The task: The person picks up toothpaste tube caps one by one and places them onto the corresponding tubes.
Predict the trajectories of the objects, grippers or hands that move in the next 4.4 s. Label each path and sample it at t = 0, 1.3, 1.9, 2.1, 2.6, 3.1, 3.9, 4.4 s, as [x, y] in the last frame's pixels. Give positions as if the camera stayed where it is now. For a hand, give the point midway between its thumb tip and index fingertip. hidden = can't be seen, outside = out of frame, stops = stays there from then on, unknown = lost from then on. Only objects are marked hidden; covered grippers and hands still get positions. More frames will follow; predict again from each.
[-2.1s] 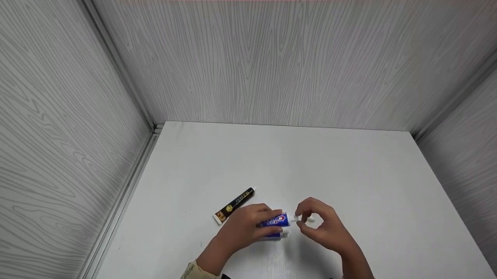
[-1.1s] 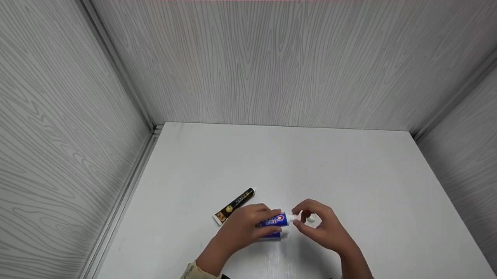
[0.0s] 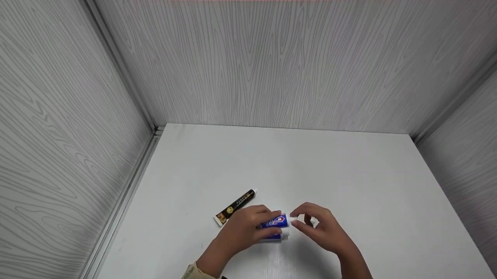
blue and green toothpaste tube: [269, 223] [268, 219] [261, 220] [260, 218] [260, 216] [261, 216] [259, 221] [258, 220]
small white toothpaste cap: [294, 219] [292, 216] [284, 217] [282, 214] [279, 211] [278, 212] [277, 223] [277, 222]
left hand: [279, 219] [277, 213] [269, 216] [268, 214] [265, 210] [265, 210] [264, 214] [262, 213]
right hand: [288, 215] [288, 210] [300, 204] [300, 203] [304, 200] [305, 200] stops

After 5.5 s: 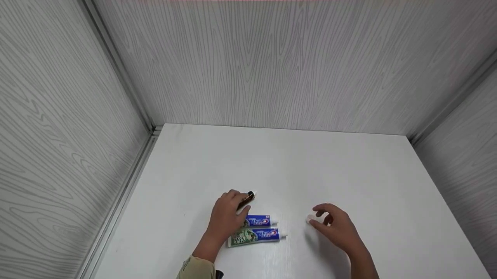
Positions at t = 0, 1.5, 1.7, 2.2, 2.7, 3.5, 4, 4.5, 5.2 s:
black and gold toothpaste tube: [242, 201] [242, 201] [242, 201] [242, 201] [243, 200] [247, 195] [252, 192] [258, 195] [264, 211]
left hand: [246, 197] [242, 195] [243, 195] [242, 196] [243, 195] [249, 189] [253, 187] [257, 191] [269, 207]

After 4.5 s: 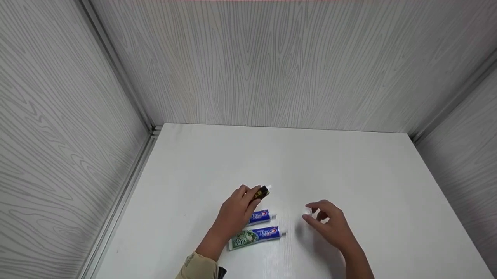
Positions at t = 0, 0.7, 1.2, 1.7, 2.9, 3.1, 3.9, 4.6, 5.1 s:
black and gold toothpaste tube: [258, 195] [264, 211] [267, 215] [270, 216] [274, 218] stops
wide white toothpaste cap: [308, 212] [305, 212] [302, 213] [299, 213] [296, 217] stops
left hand: [257, 190] [269, 207] [273, 213] [275, 214] stops
right hand: [301, 207] [299, 208] [296, 210] [295, 211] [289, 214] [288, 215] [287, 212] [294, 205] [293, 217]

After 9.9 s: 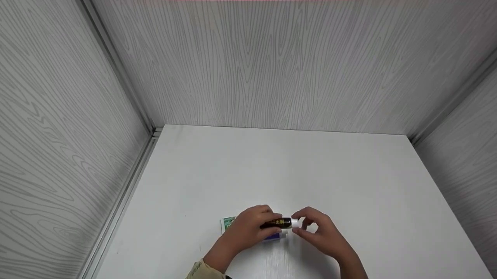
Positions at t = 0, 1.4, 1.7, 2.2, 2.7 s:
black and gold toothpaste tube: [274, 223] [273, 221] [272, 220] [266, 210] [259, 203]
wide white toothpaste cap: [295, 222] [292, 220] [292, 219] [283, 208] [273, 202]
left hand: [279, 221] [276, 217] [276, 217] [268, 206] [259, 199]

